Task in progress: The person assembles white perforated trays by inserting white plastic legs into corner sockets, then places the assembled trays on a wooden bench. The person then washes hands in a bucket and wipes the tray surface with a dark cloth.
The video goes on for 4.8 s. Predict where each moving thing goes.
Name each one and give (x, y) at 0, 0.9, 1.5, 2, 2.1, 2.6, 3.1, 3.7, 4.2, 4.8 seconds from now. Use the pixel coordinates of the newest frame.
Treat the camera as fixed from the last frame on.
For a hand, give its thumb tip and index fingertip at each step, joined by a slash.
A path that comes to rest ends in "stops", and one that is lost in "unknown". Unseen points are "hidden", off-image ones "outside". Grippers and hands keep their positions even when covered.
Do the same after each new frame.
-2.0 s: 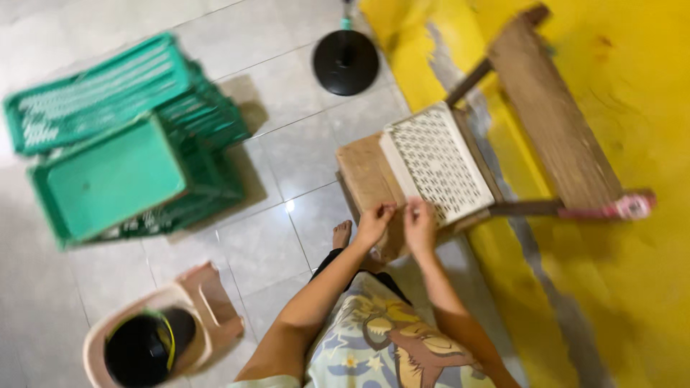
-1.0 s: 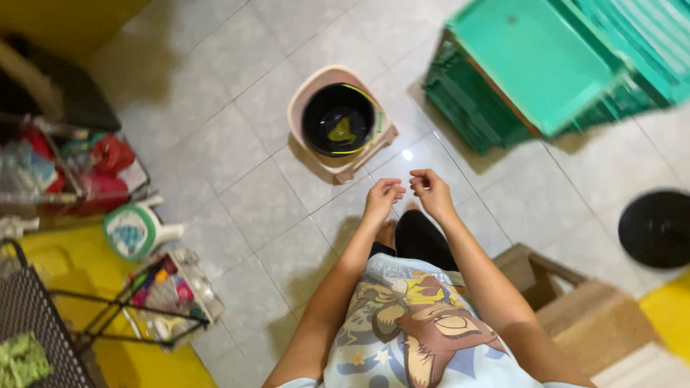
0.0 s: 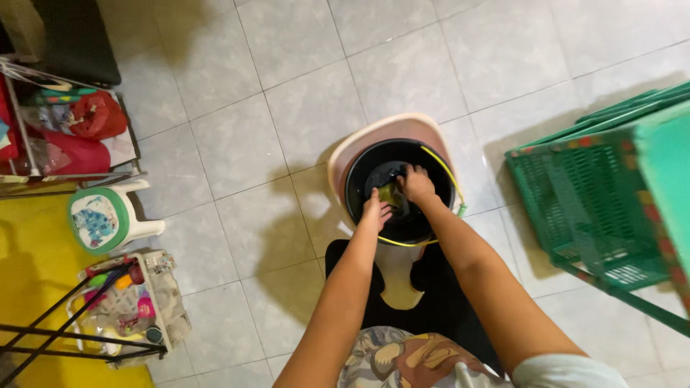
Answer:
dark gray and yellow cloth: (391, 195) (406, 201) (406, 207) (401, 198) (401, 194) (401, 195) (399, 191) (411, 199) (424, 192) (457, 281)
left hand: (375, 181)/(381, 193) (417, 200)/(419, 201) (417, 225)/(414, 218) (409, 207)/(406, 209) (405, 204)/(404, 204) (396, 198)/(399, 199) (399, 200)/(396, 200) (402, 202)/(405, 179) (410, 181)/(413, 166) (439, 230)/(451, 209)
right hand: (396, 177)/(404, 162) (401, 176)/(395, 181) (408, 184)/(403, 184) (407, 175)/(399, 177) (408, 171)/(402, 176) (419, 177)/(415, 182) (413, 166)/(404, 176) (422, 203)/(417, 185) (433, 218)/(446, 188) (508, 270)/(516, 263)

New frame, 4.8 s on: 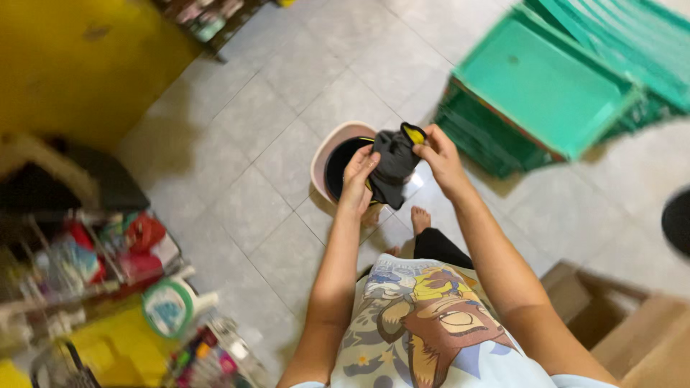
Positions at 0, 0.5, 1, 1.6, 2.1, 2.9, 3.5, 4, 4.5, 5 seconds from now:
dark gray and yellow cloth: (395, 162) (490, 280) outside outside outside outside outside outside outside outside
left hand: (375, 152)/(378, 143) (481, 244)/(471, 244) outside outside outside outside outside outside outside outside
right hand: (417, 145)/(419, 140) (522, 294)/(527, 297) outside outside outside outside outside outside outside outside

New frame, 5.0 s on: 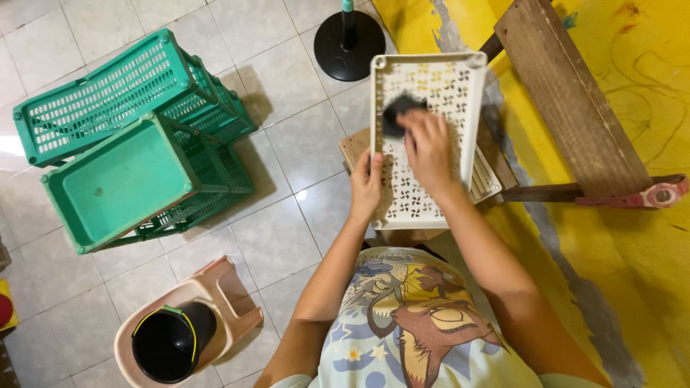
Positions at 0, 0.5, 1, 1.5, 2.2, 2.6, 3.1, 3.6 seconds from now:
dark gray and yellow cloth: (403, 115) (426, 113) (407, 135) (404, 177) (445, 156) (452, 156) (421, 113) (411, 193)
white perforated tray: (425, 140) (420, 142) (411, 128) (430, 128) (468, 144) (444, 141) (450, 143) (419, 143)
left hand: (379, 156)/(381, 149) (381, 157)/(380, 149) (373, 151)/(373, 145) (385, 144)/(388, 139) (419, 154)/(423, 152) (403, 154)/(403, 153) (412, 161)/(405, 153) (377, 158)/(377, 153)
right hand: (406, 132)/(401, 121) (427, 132)/(428, 111) (411, 151)/(411, 133) (401, 202)/(396, 187) (447, 174)/(443, 159) (448, 174)/(454, 154) (419, 132)/(418, 113) (411, 208)/(406, 194)

